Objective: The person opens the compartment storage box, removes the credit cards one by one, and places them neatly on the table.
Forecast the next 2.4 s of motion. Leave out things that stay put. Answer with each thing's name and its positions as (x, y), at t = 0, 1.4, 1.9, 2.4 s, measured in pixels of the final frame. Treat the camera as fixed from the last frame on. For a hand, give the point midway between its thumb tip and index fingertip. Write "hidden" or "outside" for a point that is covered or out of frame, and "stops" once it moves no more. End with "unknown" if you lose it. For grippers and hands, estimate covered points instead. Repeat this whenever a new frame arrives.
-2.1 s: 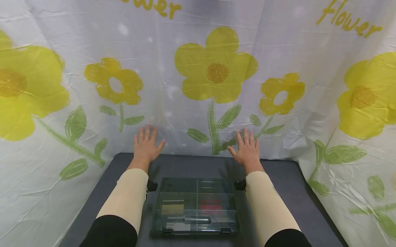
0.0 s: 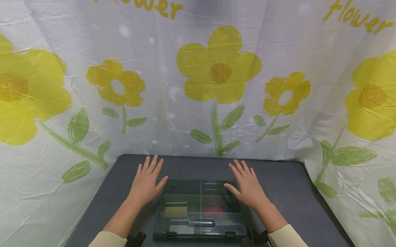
left hand: (163, 168) (168, 216) (168, 239) (169, 238)
right hand: (223, 174) (223, 219) (225, 236) (227, 239)

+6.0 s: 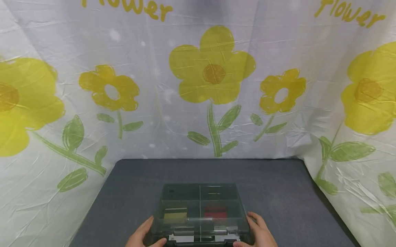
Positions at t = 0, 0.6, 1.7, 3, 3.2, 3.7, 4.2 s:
translucent dark green compartment storage box with hinged lid: (200, 212) (200, 213) (200, 201) stops
right hand: (235, 226) (235, 207) (229, 174) (229, 182) stops

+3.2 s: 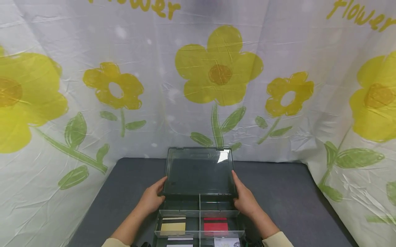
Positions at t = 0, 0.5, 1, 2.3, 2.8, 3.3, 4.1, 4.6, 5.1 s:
left hand: (162, 186) (163, 188) (164, 187) (162, 208) (160, 212) stops
right hand: (231, 184) (230, 185) (229, 184) (220, 206) (221, 221) (219, 221) (218, 224) (215, 222) (214, 220)

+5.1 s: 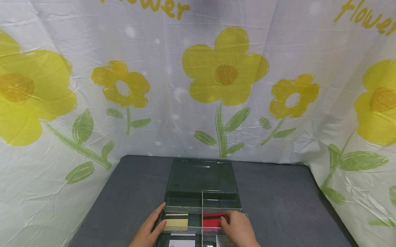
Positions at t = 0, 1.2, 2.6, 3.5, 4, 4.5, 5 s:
red credit card: (215, 220) (214, 216) (238, 213) (261, 216) (261, 219) (258, 220) (257, 222)
right hand: (217, 219) (215, 210) (245, 209) (268, 214) (268, 216) (265, 216) (264, 219)

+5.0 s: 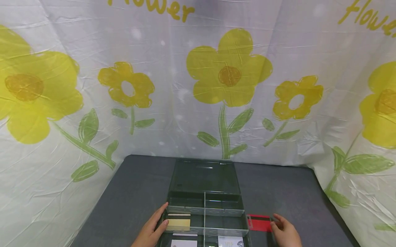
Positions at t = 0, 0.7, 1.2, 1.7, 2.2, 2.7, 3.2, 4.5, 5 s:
right hand: (267, 221) (260, 208) (239, 199) (219, 199) (201, 204) (184, 213) (178, 219) (176, 212) (177, 212)

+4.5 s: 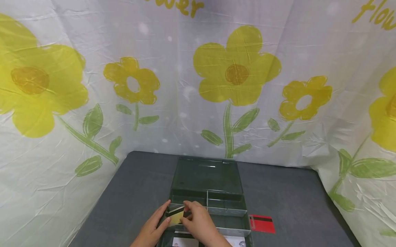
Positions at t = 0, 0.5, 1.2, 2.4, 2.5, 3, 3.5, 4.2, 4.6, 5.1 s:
gold credit card: (176, 215) (177, 214) (185, 211) (211, 207) (214, 206) (231, 206) (251, 207) (275, 213) (284, 218) (288, 222)
right hand: (179, 211) (179, 210) (191, 207) (219, 202) (222, 202) (238, 203) (258, 205) (282, 210) (292, 216) unknown

